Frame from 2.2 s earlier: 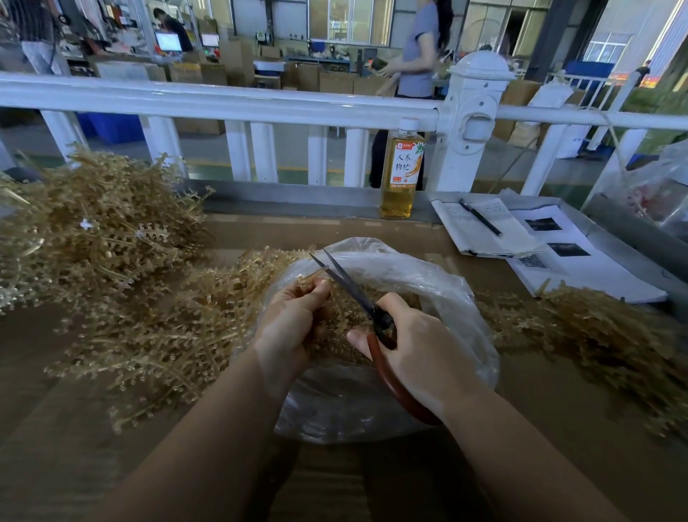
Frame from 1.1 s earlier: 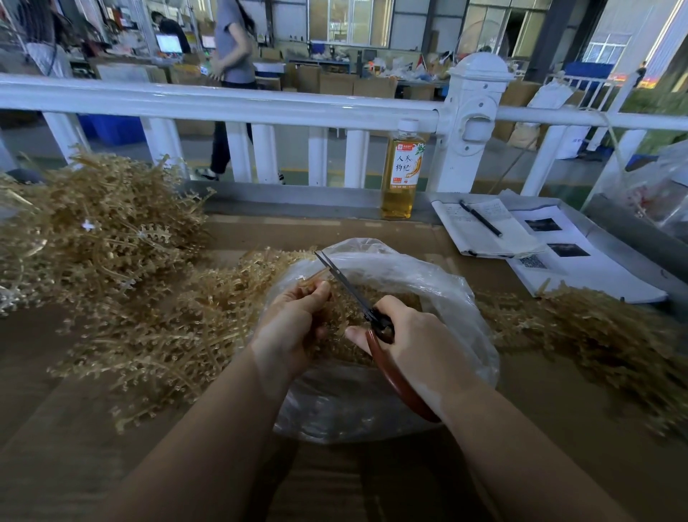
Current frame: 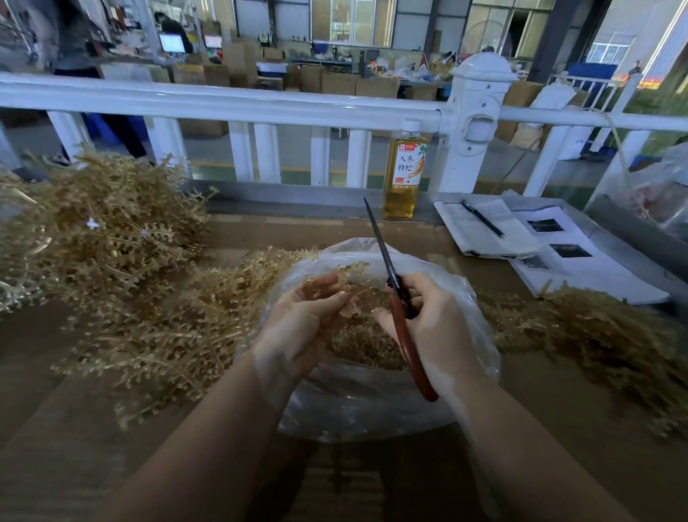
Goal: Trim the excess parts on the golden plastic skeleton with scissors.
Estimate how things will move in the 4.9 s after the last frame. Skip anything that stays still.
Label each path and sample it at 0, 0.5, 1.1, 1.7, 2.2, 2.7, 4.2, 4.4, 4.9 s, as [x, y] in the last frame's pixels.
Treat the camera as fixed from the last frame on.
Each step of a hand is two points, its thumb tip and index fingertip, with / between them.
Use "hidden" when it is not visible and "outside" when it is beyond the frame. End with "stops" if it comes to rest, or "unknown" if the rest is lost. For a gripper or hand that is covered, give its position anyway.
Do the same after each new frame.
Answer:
scissors with red-brown handles: [400, 298] [389, 307] [383, 322] [378, 330] [375, 328] [373, 328] [378, 329] stops
golden plastic skeleton sprig: [350, 288] [335, 283] [320, 278] [312, 271] [308, 271] [308, 270] [311, 281] [314, 282] [320, 284]
left hand: [345, 299]/[345, 276] [331, 284]/[333, 279] [333, 284]/[316, 266] [325, 289]/[305, 260] [333, 293]/[312, 264] [330, 294]/[304, 270] [330, 288]/[309, 291] [330, 287]/[308, 292] [331, 290]/[321, 283]
right hand: [373, 305]/[379, 284] [368, 308]/[372, 290] [350, 318]/[370, 317] [343, 333]/[365, 324] [341, 329]/[366, 325] [337, 331]/[363, 324] [347, 333]/[371, 319] stops

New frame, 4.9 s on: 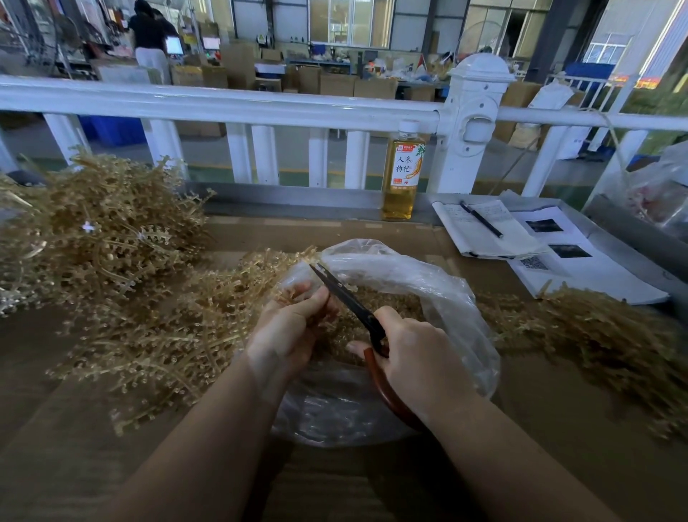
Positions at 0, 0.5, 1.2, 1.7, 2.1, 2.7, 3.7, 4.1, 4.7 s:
golden plastic skeleton sprig: [318, 286] [325, 288] [327, 290] [329, 296] [324, 297] [318, 298] [325, 294] stops
left hand: [329, 293]/[319, 285] [321, 284]/[317, 290] [323, 291]/[327, 293] [326, 291]/[328, 290] [309, 278]/[321, 273] [316, 280]/[316, 276] [309, 288]/[314, 274] [312, 288]/[314, 276] [324, 294]/[324, 272]
right hand: [346, 335]/[370, 326] [343, 342]/[368, 331] [341, 337]/[366, 323] [339, 333]/[365, 329] [351, 341]/[371, 326] [350, 350]/[368, 326] [350, 342]/[370, 323] stops

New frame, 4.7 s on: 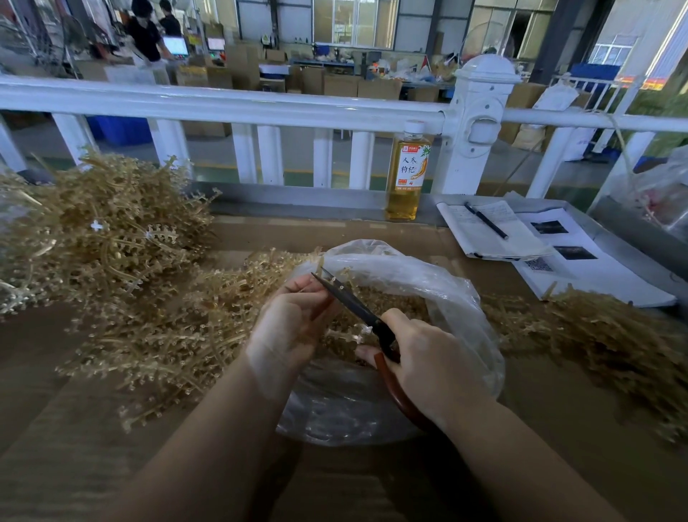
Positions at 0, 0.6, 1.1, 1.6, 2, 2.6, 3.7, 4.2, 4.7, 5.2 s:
scissors with red-brown handles: [384, 339] [383, 337] [385, 342] [394, 324] [396, 320] [393, 322] [383, 328] [385, 327] [385, 326] [383, 333]
golden plastic skeleton sprig: [334, 297] [334, 297] [334, 299] [348, 297] [356, 289] [354, 278] [348, 283] [344, 276] stops
left hand: [330, 293]/[329, 271] [336, 299]/[319, 279] [338, 303]/[319, 292] [336, 338]/[337, 265] [346, 304]/[302, 250] [329, 284]/[311, 271] [337, 302]/[334, 280] [342, 303]/[331, 267] [342, 302]/[330, 269] [335, 299]/[324, 264]
right hand: [354, 343]/[379, 334] [351, 343]/[376, 335] [353, 341]/[374, 329] [377, 327]/[380, 310] [378, 323]/[381, 311] [365, 323]/[378, 316] [352, 328]/[374, 326] [355, 327]/[372, 321] [356, 325]/[374, 324] [350, 341]/[370, 329]

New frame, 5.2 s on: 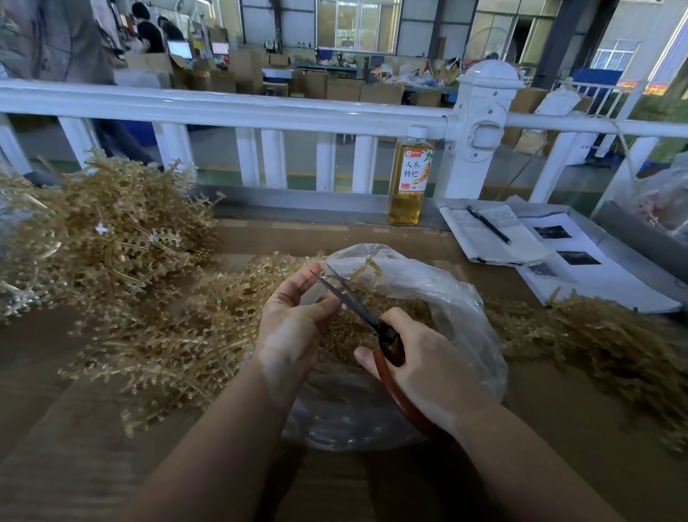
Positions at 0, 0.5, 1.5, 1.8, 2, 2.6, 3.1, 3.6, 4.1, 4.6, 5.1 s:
left hand: [338, 304]/[328, 269] [343, 306]/[329, 273] [329, 302]/[315, 280] [329, 299]/[299, 278] [329, 303]/[298, 278] [332, 305]/[302, 280] [332, 301]/[307, 286] [333, 307]/[313, 291] [337, 308]/[328, 293] stops

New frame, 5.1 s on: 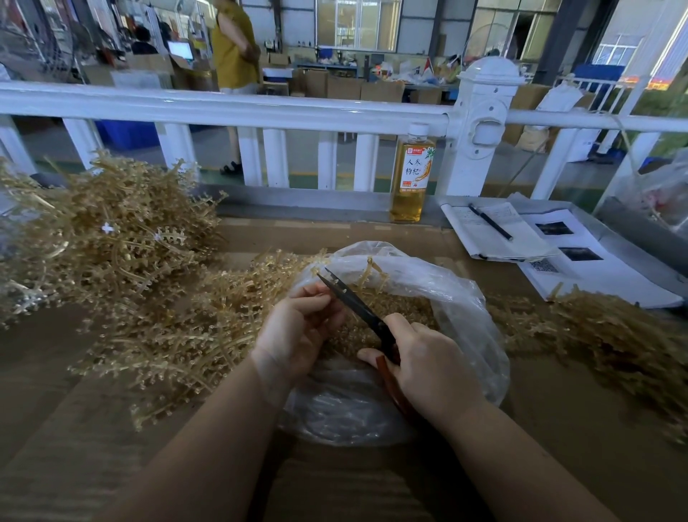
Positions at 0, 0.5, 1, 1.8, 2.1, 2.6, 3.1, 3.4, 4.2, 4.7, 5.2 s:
golden plastic skeleton sprig: [348, 285] [342, 285] [346, 287] [348, 287] [349, 286] [350, 287] [354, 289] [359, 295] stops
left hand: [331, 300]/[335, 286] [324, 290]/[328, 283] [325, 294]/[331, 291] [332, 296]/[337, 292] [337, 296]/[341, 294] [336, 301]/[337, 296] [340, 305]/[349, 299] [341, 302]/[345, 296] [341, 291]/[339, 297] stops
right hand: [357, 345]/[377, 328] [356, 351]/[373, 331] [357, 350]/[376, 332] [351, 337]/[369, 322] [349, 339]/[374, 331] [355, 343]/[375, 328] [354, 341]/[374, 325] [355, 340]/[376, 329] [352, 332]/[376, 326] stops

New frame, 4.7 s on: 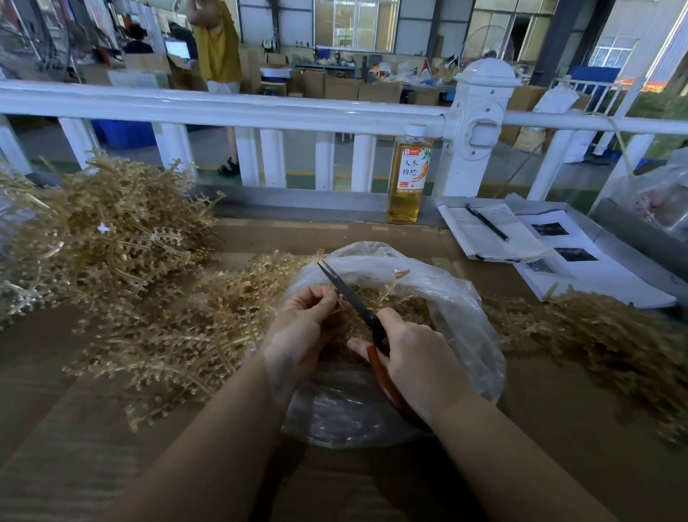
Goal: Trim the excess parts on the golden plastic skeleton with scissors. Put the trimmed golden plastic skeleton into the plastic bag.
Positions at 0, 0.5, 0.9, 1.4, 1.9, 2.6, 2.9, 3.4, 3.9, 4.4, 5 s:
golden plastic skeleton sprig: [358, 299] [355, 297] [279, 270] [284, 271] [288, 251] [341, 209] [361, 205] [374, 243] [374, 250] stops
left hand: [338, 293]/[334, 298] [332, 291]/[334, 297] [240, 258]/[246, 261] [244, 258]/[250, 258] [258, 240]/[272, 236] [334, 208]/[353, 196] [344, 220]/[358, 209] [382, 264]/[374, 250] [385, 273]/[381, 264] [286, 248]/[293, 248] [379, 257]/[373, 235]
right hand: [347, 334]/[369, 324] [347, 331]/[370, 322] [353, 328]/[371, 311] [355, 326]/[374, 309] [363, 329]/[385, 303] [357, 332]/[375, 306] [355, 334]/[374, 308] [356, 334]/[373, 305] [358, 335]/[372, 306] [353, 337]/[370, 313] [354, 336]/[369, 313]

